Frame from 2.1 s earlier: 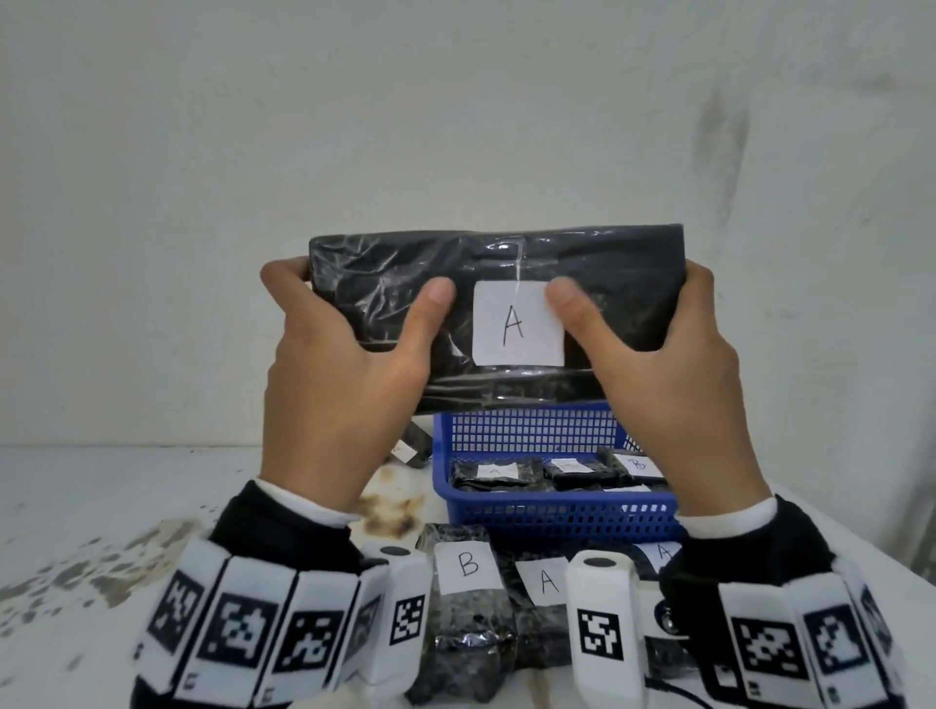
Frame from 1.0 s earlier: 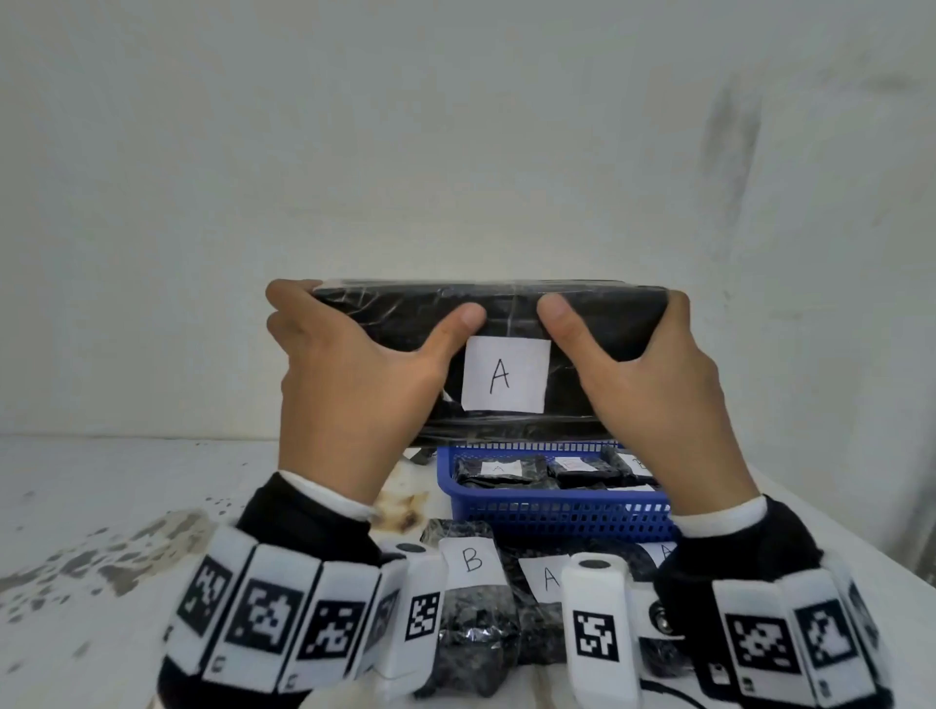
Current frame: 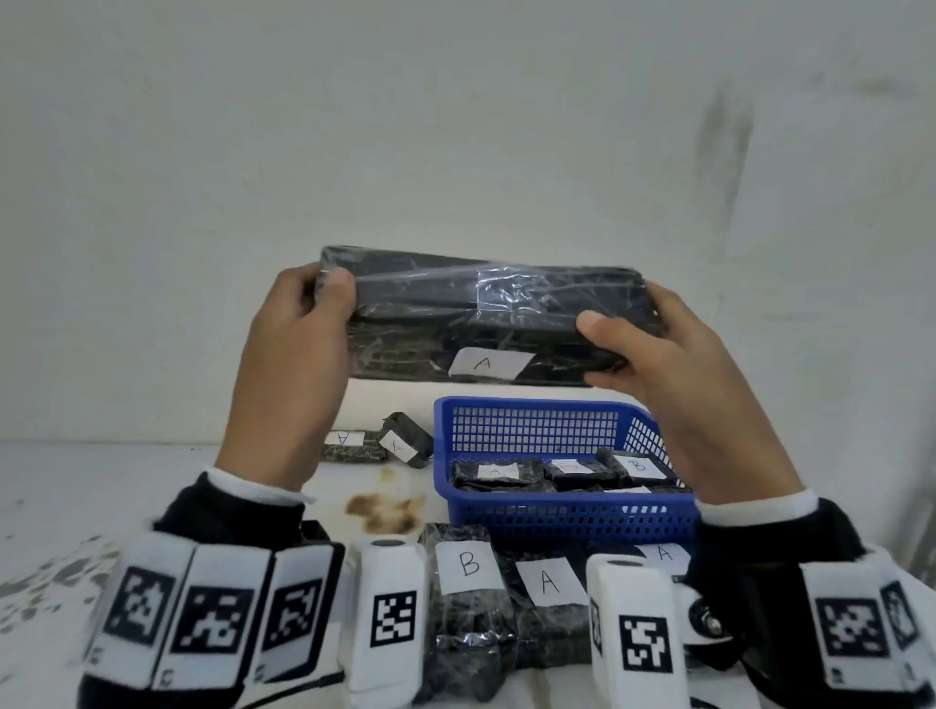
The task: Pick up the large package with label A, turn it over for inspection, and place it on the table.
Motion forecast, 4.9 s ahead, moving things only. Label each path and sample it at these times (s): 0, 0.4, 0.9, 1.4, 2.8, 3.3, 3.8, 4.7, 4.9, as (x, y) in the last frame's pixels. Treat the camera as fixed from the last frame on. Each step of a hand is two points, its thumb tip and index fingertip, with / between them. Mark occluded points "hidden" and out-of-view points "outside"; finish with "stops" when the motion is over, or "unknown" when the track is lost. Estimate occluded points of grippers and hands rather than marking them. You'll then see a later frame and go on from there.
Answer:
large black plastic-wrapped package labeled A: (490, 316) (500, 300) (484, 299) (494, 302) (487, 310) (496, 318) (506, 304) (508, 252) (505, 267)
left hand: (336, 258)/(360, 266) (338, 225)/(358, 238) (451, 314)/(367, 247) (476, 308)/(373, 269) (386, 230)/(347, 275) (492, 320)/(335, 271) (400, 242)/(339, 259) (426, 293)/(362, 222) (459, 309)/(356, 247)
right hand: (581, 315)/(601, 280) (606, 295)/(614, 260) (544, 312)/(578, 307) (523, 313)/(620, 292) (617, 255)/(629, 238) (505, 320)/(602, 278) (576, 274)/(649, 254) (588, 283)/(650, 228) (552, 305)/(639, 229)

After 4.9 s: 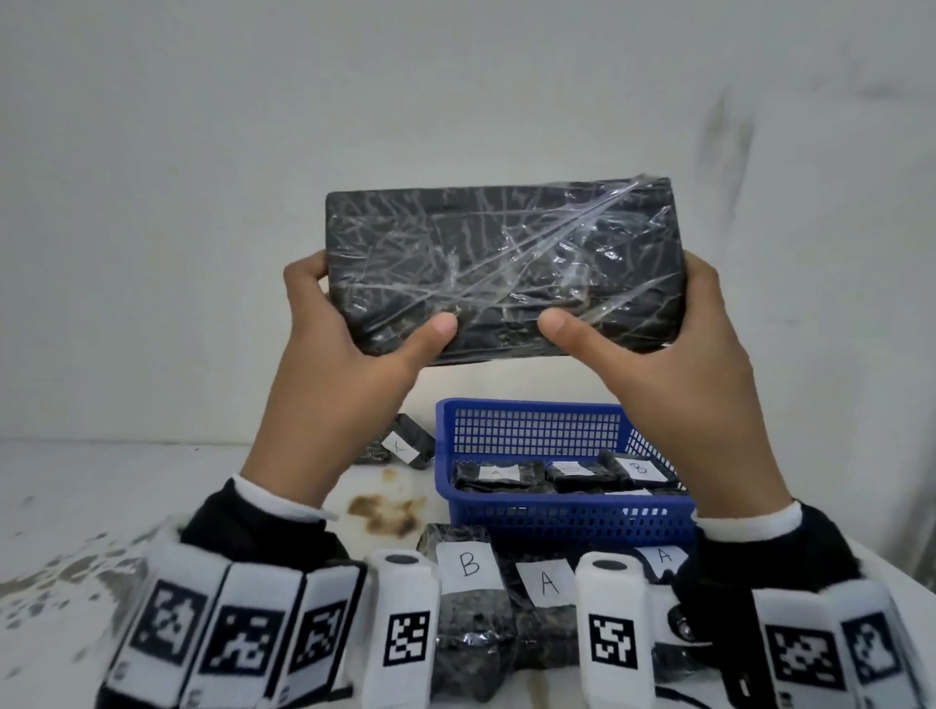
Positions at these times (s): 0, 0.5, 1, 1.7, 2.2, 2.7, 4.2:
large black plastic-wrapped package labeled A: (505, 270) (500, 267) (498, 271) (486, 285) (512, 300) (498, 332) (489, 354)
left hand: (459, 312)/(359, 250) (508, 319)/(358, 257) (391, 269)/(349, 248) (306, 246)/(325, 233) (498, 327)/(369, 270) (506, 325)/(343, 254) (482, 286)/(339, 275)
right hand: (551, 308)/(638, 233) (525, 322)/(647, 229) (591, 276)/(625, 242) (639, 262)/(625, 269) (574, 292)/(626, 273) (513, 320)/(617, 291) (533, 298)/(594, 291)

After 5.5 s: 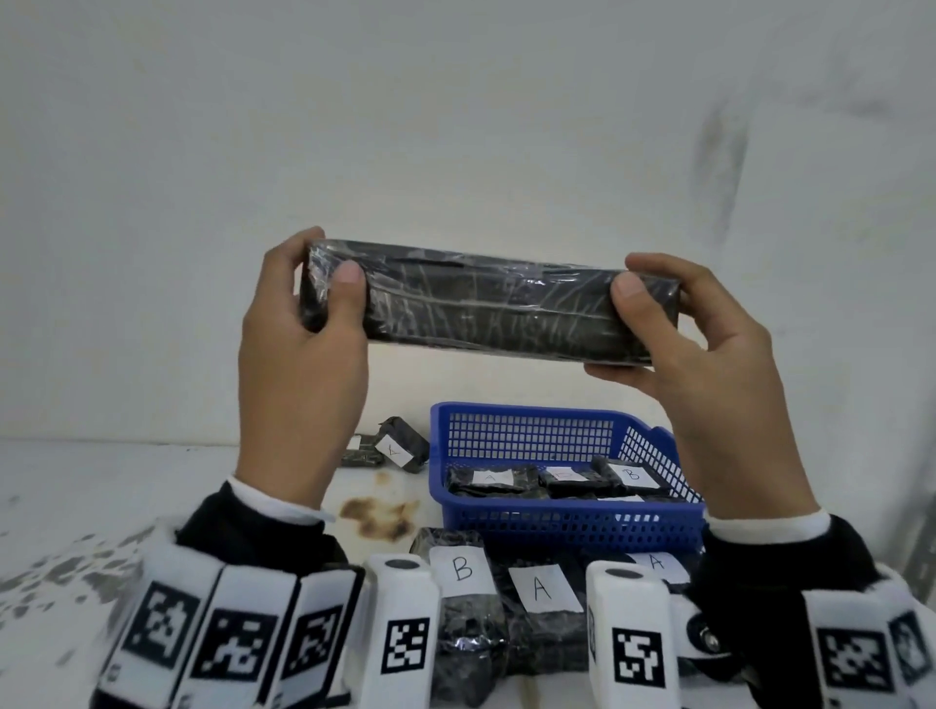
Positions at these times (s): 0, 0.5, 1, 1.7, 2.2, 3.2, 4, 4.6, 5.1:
large black plastic-wrapped package labeled A: (491, 303) (498, 296) (498, 318) (486, 312) (511, 319) (489, 280) (497, 274) (486, 280) (488, 290)
left hand: (347, 255)/(341, 226) (479, 321)/(319, 207) (492, 325)/(344, 263) (357, 256)/(315, 239) (468, 300)/(356, 263) (374, 281)/(363, 254) (491, 325)/(355, 279) (345, 272)/(344, 232) (312, 252)/(327, 249)
right hand: (624, 282)/(621, 262) (559, 309)/(648, 241) (530, 321)/(638, 253) (596, 280)/(629, 251) (536, 319)/(677, 243) (625, 291)/(612, 255) (528, 326)/(637, 233) (577, 298)/(619, 241) (628, 283)/(637, 249)

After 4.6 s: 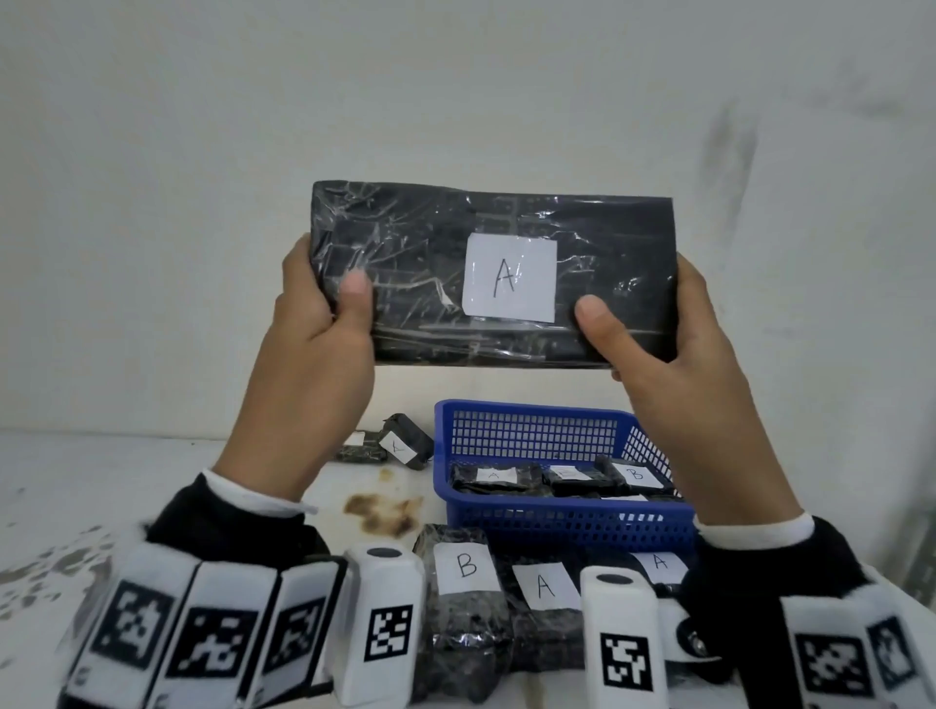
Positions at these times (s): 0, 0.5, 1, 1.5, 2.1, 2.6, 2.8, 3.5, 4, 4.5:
large black plastic-wrapped package labeled A: (496, 276) (498, 286) (515, 294) (497, 306) (496, 309) (494, 316) (488, 323) (507, 340) (503, 326) (491, 391)
left hand: (355, 267)/(354, 227) (322, 246)/(338, 244) (484, 320)/(366, 258) (500, 318)/(340, 263) (465, 281)/(338, 229) (378, 237)/(339, 235) (341, 232)/(330, 236) (464, 272)/(349, 253) (429, 289)/(365, 199) (465, 321)/(391, 204)
right hand: (587, 295)/(630, 239) (639, 281)/(648, 247) (595, 296)/(655, 237) (548, 318)/(647, 242) (568, 298)/(639, 247) (627, 270)/(632, 240) (645, 263)/(633, 235) (610, 267)/(659, 247) (587, 305)/(632, 288) (527, 346)/(524, 280)

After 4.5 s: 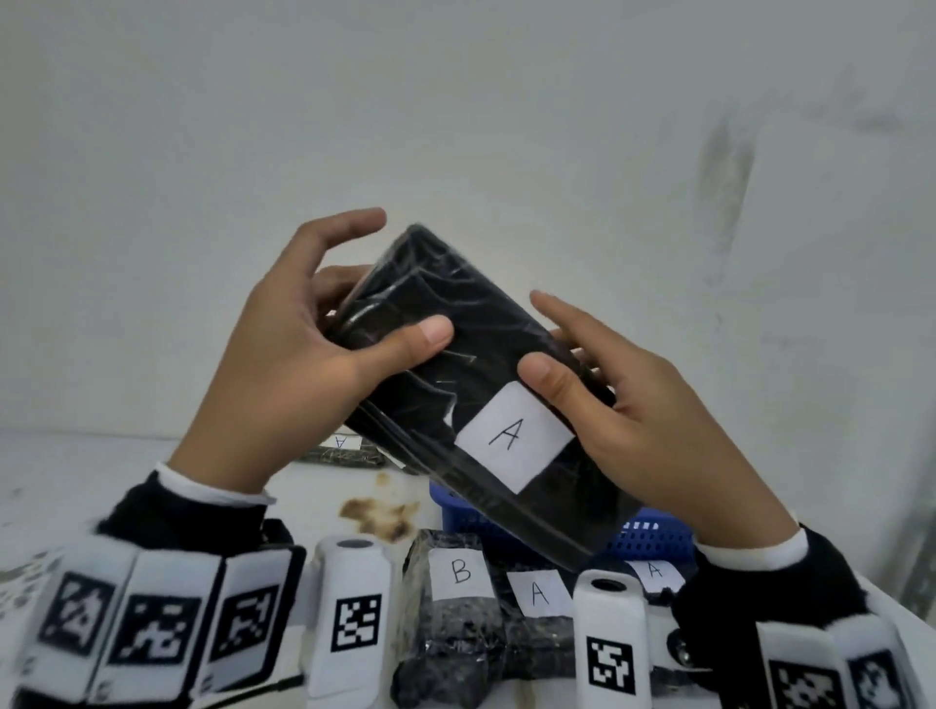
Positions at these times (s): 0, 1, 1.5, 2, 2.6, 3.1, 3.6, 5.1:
large black plastic-wrapped package labeled A: (486, 398) (505, 321) (507, 330) (520, 331) (494, 354) (485, 351) (492, 269) (514, 270)
left hand: (461, 328)/(390, 213) (494, 382)/(467, 246) (481, 336)/(435, 233) (503, 356)/(487, 266) (471, 330)/(468, 305) (442, 297)/(472, 334) (453, 367)/(422, 243) (487, 325)/(447, 258)
right hand: (521, 354)/(521, 289) (543, 345)/(553, 269) (559, 338)/(552, 279) (529, 374)/(572, 300) (562, 319)/(550, 325) (515, 350)/(541, 319) (503, 383)/(557, 248) (532, 348)/(539, 310)

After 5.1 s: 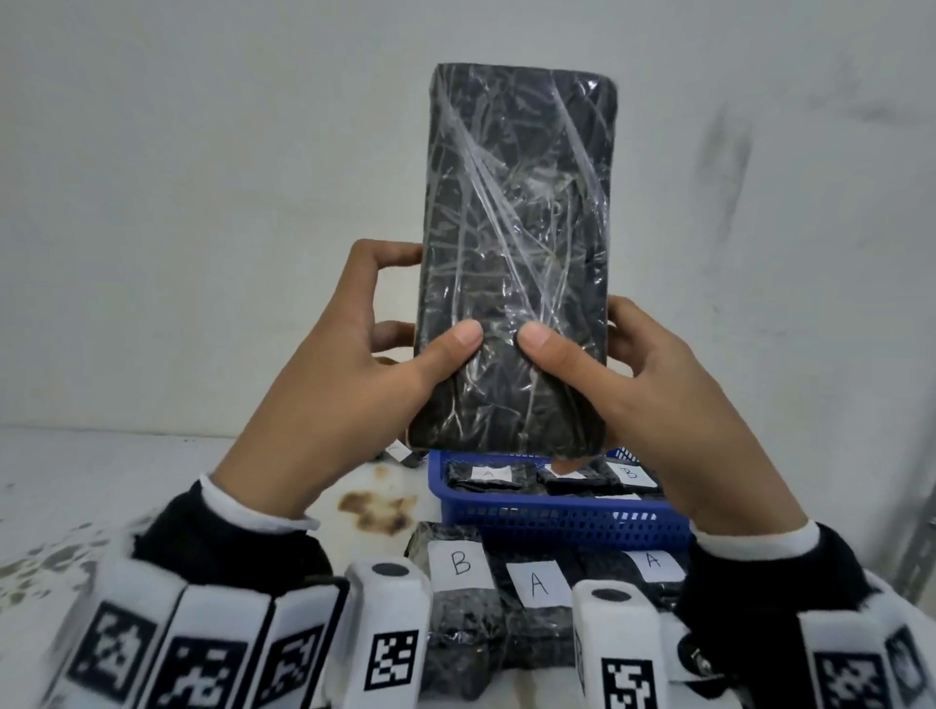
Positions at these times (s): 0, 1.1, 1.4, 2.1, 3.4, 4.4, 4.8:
large black plastic-wrapped package labeled A: (515, 259) (518, 299) (528, 309) (517, 347) (513, 389) (533, 332) (518, 321)
left hand: (488, 315)/(446, 247) (500, 313)/(457, 222) (507, 318)/(467, 237) (476, 299)/(439, 289) (509, 314)/(452, 281) (558, 320)/(492, 235) (492, 301)/(488, 273)
right hand: (533, 338)/(539, 300) (566, 318)/(586, 260) (540, 334)/(597, 294) (558, 317)/(608, 237) (541, 314)/(606, 239) (577, 301)/(558, 303) (551, 333)/(562, 301)

